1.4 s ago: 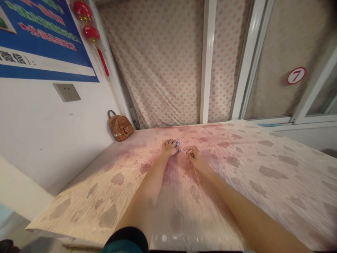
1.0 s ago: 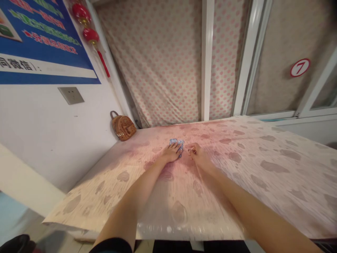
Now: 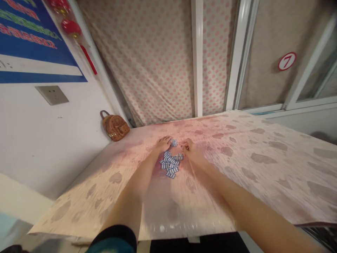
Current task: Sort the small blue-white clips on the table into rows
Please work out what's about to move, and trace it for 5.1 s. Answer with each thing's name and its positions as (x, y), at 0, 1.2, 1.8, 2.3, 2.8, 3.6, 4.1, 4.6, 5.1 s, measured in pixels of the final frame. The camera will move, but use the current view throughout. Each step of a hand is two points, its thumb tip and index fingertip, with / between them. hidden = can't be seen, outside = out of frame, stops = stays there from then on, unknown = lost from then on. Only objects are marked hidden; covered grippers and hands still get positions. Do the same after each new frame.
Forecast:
bunch of blue-white clips: (171, 162) (171, 162) (171, 162) (171, 162) (171, 162) (175, 159) (173, 156) (181, 157) (175, 156)
left hand: (172, 142)/(173, 138) (166, 141)/(170, 142) (166, 139)/(169, 138) (165, 138)/(166, 139) (171, 142)/(172, 141) (175, 159)/(174, 151) (167, 157)/(164, 150) (179, 151)/(176, 145) (165, 163)/(167, 158)

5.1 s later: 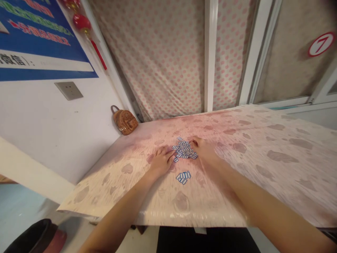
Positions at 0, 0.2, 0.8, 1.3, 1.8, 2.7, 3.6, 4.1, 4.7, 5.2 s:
bunch of blue-white clips: (184, 150) (183, 150) (176, 152) (181, 156) (184, 158) (187, 157) (181, 156) stops
left hand: (173, 157)/(175, 152) (172, 155)/(173, 148) (180, 163)/(177, 154) (190, 171)/(190, 160) (183, 149)/(186, 144) (184, 156)/(187, 150) (172, 148)/(176, 152) (179, 144)/(182, 142) (177, 140)/(180, 140) (180, 140)/(179, 139)

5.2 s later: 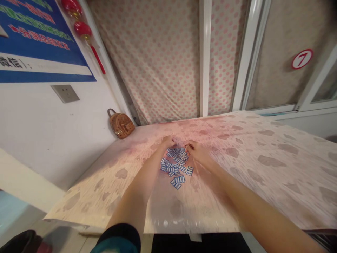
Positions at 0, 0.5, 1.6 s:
left hand: (175, 144)/(175, 144) (174, 149)/(174, 144) (180, 159)/(173, 151)

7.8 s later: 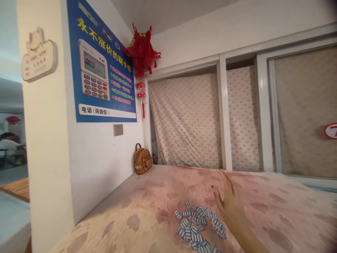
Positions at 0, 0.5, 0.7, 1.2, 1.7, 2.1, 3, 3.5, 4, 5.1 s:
blue-white clip strip: hidden hidden hidden hidden hidden (198, 200) (193, 195) (192, 194) (194, 195) (196, 201)
blue-white clip strip: hidden hidden hidden hidden hidden hidden hidden hidden (214, 222) (210, 203)
right hand: (215, 187)/(220, 171) (222, 198)/(225, 185) (224, 196)/(229, 188) (218, 204)/(215, 197) (213, 206)/(209, 202) (208, 204)/(205, 201) (216, 210)/(211, 206) (219, 213)/(217, 212) (215, 226)/(214, 218) (209, 203)/(212, 203)

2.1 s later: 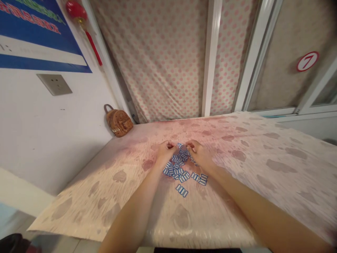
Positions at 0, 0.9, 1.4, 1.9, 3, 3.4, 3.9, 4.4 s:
blue-white clip strip: hidden hidden hidden (192, 157) (190, 146) (188, 145) stops
left hand: (176, 147)/(175, 147) (171, 143)/(173, 143) (170, 142)/(172, 142) (172, 143)/(174, 143) (173, 147)/(177, 145) (183, 147)/(184, 148) (176, 145)/(178, 147) (178, 146)/(181, 143)
right hand: (189, 147)/(186, 145) (195, 149)/(190, 147) (197, 150)/(195, 150) (193, 159)/(193, 154) (189, 146)/(192, 145) (187, 144)/(192, 147) (190, 146)/(191, 148) (191, 145)/(191, 148)

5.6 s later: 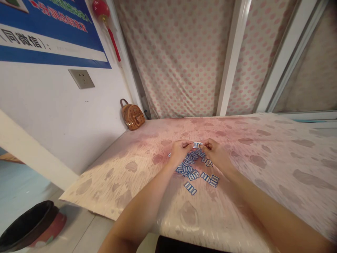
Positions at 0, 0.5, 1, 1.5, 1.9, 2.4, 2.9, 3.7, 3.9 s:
blue-white clip strip: (196, 144) (196, 145) (198, 143) (198, 145) (198, 145) (197, 144) (198, 143) (193, 142) (189, 140)
blue-white clip strip: (198, 145) (197, 145) (199, 144) (199, 145) (199, 145) (198, 144) (199, 144) (194, 142) (190, 140)
left hand: (194, 144)/(196, 145) (193, 144)/(195, 145) (194, 142)/(196, 144) (195, 143)/(196, 146) (197, 143)/(196, 146) (195, 142)/(194, 145) (196, 142)/(194, 145) (189, 141)/(190, 143) (185, 139)/(186, 141)
right hand: (202, 146)/(203, 148) (201, 145)/(201, 146) (199, 145)/(199, 151) (198, 145)/(199, 152) (198, 145)/(198, 151) (197, 148)/(195, 137) (198, 147)/(196, 141) (205, 145)/(204, 147) (209, 155)/(212, 156)

